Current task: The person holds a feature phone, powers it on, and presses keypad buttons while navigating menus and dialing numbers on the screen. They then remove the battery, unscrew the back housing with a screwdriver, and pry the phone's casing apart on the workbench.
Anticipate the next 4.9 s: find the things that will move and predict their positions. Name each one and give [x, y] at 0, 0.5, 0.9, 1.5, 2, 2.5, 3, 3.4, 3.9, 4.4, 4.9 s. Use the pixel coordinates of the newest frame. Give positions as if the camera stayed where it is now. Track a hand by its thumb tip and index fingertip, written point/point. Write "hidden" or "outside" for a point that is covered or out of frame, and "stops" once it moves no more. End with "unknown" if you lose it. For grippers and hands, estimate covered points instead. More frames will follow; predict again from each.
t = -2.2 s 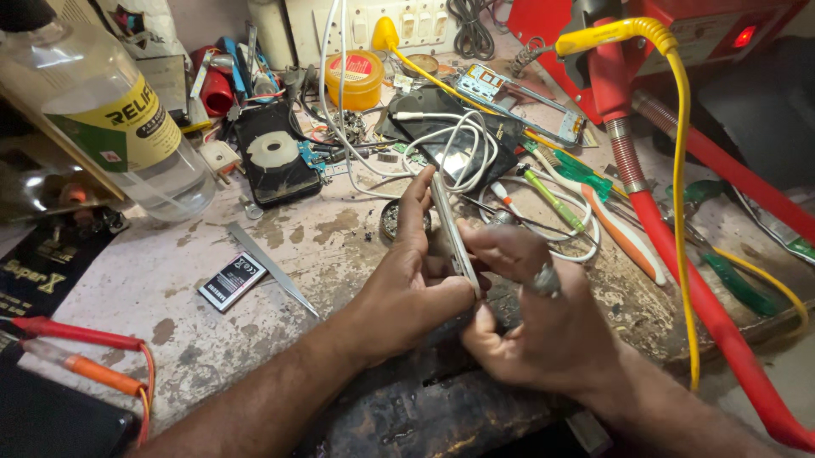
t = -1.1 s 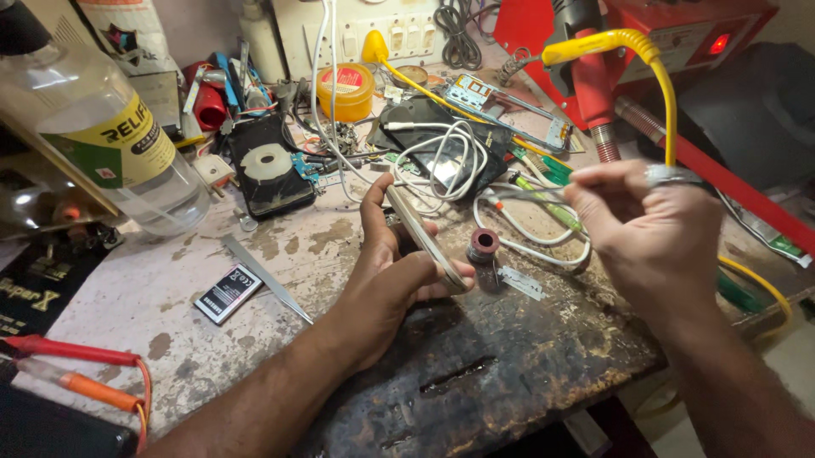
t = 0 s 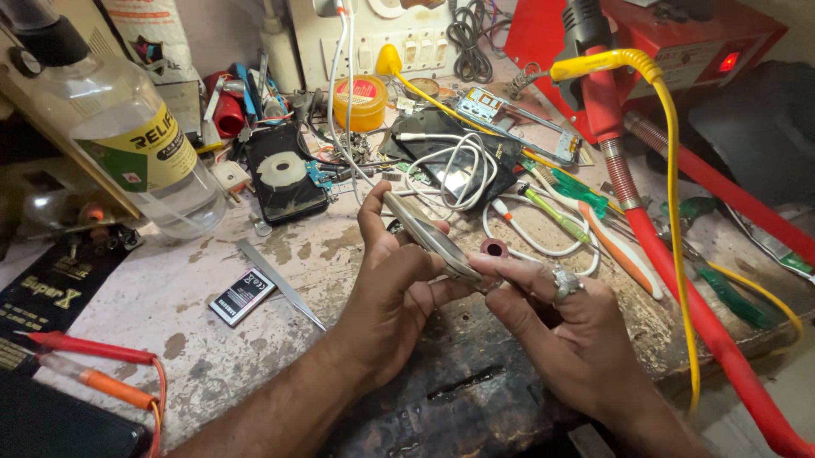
white feature phone: [436, 242] [429, 240] [429, 245] [406, 231] [404, 228] [429, 234] [428, 235] [431, 239] [433, 242] [435, 246] [438, 248]
thin dark metal tweezers: [520, 288] [506, 277] [511, 277] [485, 271] [491, 285] [486, 270] [483, 264] [486, 271] [484, 268] stops
left hand: [435, 258]/[385, 181] [429, 254]/[386, 184] [435, 263]/[389, 186] [406, 246]/[363, 176] [415, 250]/[356, 177] [475, 293]/[388, 156] [466, 289]/[396, 168] [467, 292]/[402, 181] [471, 294]/[408, 177] [465, 297]/[408, 182] [459, 297]/[417, 186]
right hand: [494, 300]/[481, 266] [492, 299]/[477, 265] [494, 299]/[469, 277] [476, 292]/[454, 259] [473, 295]/[451, 262] [479, 295]/[450, 257] [474, 284]/[442, 258] [470, 278]/[460, 256] [471, 280]/[453, 264] [471, 274]/[457, 268] [469, 269]/[454, 263]

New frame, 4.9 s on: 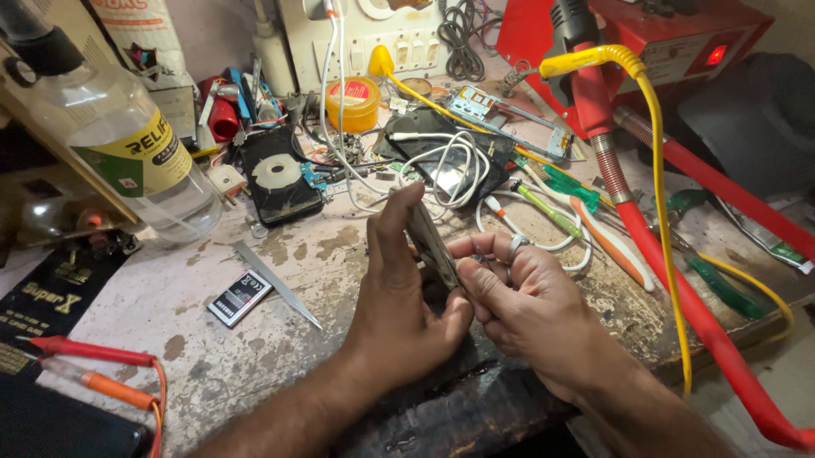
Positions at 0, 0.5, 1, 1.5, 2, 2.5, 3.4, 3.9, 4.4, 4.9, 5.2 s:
white feature phone: [433, 246] [433, 248] [418, 231] [437, 230] [444, 247] [445, 253] [450, 255] [428, 256] [424, 255] [422, 248] [424, 244]
thin dark metal tweezers: [481, 260] [483, 262] [552, 207] [556, 233] [556, 233] [556, 233] [556, 233] [531, 226] [567, 224] [532, 313] [502, 296]
left hand: [455, 293]/[411, 185] [450, 293]/[422, 194] [444, 283]/[359, 164] [448, 280]/[379, 166] [457, 270]/[431, 189] [450, 267]/[419, 183] [461, 274]/[426, 193] [433, 242]/[408, 196] [423, 236]/[405, 203] [413, 218]/[403, 196] [407, 211]/[402, 197]
right hand: [464, 265]/[449, 260] [469, 272]/[450, 264] [551, 231]/[543, 185] [505, 284]/[485, 241] [470, 319]/[467, 266] [470, 321]/[471, 268] [489, 319]/[482, 293] [529, 244]/[527, 222] [549, 217]/[545, 201] [525, 306]/[515, 252] [497, 306]/[482, 244]

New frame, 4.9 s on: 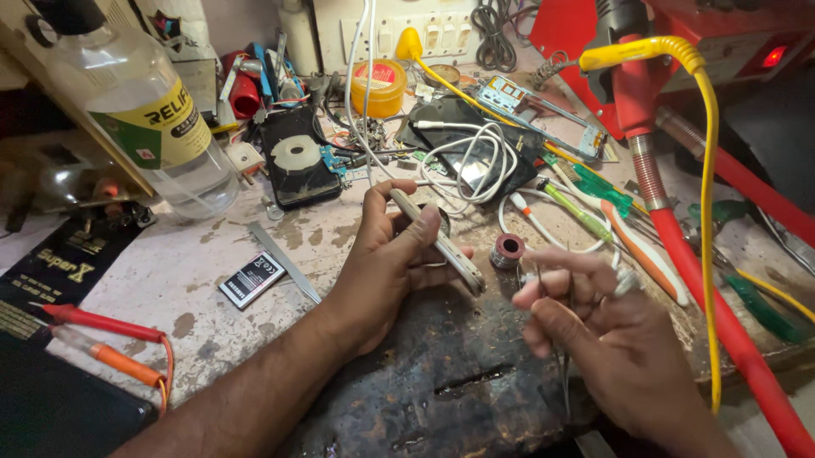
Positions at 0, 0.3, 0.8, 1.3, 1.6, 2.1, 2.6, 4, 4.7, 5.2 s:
white feature phone: [438, 242] [441, 238] [443, 234] [440, 233] [441, 233] [440, 230] [434, 230] [426, 212] [436, 208] [448, 229]
thin dark metal tweezers: [550, 318] [521, 298] [512, 286] [501, 282] [505, 276] [506, 274] [499, 270] [493, 253] [496, 250] [503, 270]
left hand: [431, 210]/[422, 187] [427, 203]/[421, 187] [426, 198]/[425, 186] [428, 200]/[425, 187] [434, 203]/[428, 185] [434, 202]/[427, 181] [431, 202]/[412, 175] [435, 205]/[397, 142] [477, 266]/[385, 136] [473, 293]/[396, 151]
right hand: [542, 309]/[535, 253] [513, 307]/[502, 242] [502, 294]/[477, 245] [501, 289]/[468, 247] [495, 287]/[464, 244] [493, 282]/[461, 243] [484, 279]/[460, 246] [474, 260]/[458, 235] [490, 256]/[469, 241] [496, 280]/[474, 254]

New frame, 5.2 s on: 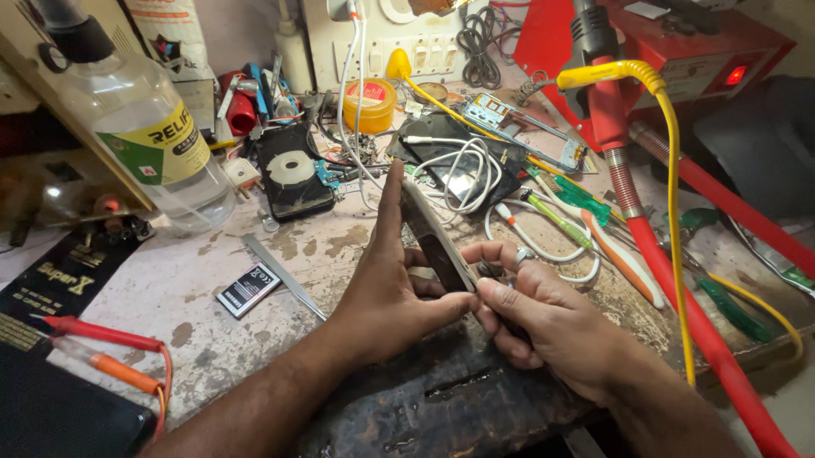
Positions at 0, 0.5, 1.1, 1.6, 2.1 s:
white feature phone: [438, 239] [444, 243] [451, 248] [458, 256] [459, 257]
thin dark metal tweezers: [490, 277] [555, 206] [571, 251] stops
left hand: [463, 301]/[388, 165] [463, 310]/[396, 174] [471, 315]/[412, 179] [474, 326]/[434, 190] [469, 329]/[437, 195]
right hand: [485, 288]/[464, 263] [561, 229]/[561, 180] [480, 328]/[467, 253] [486, 330]/[495, 259] [483, 340]/[479, 254]

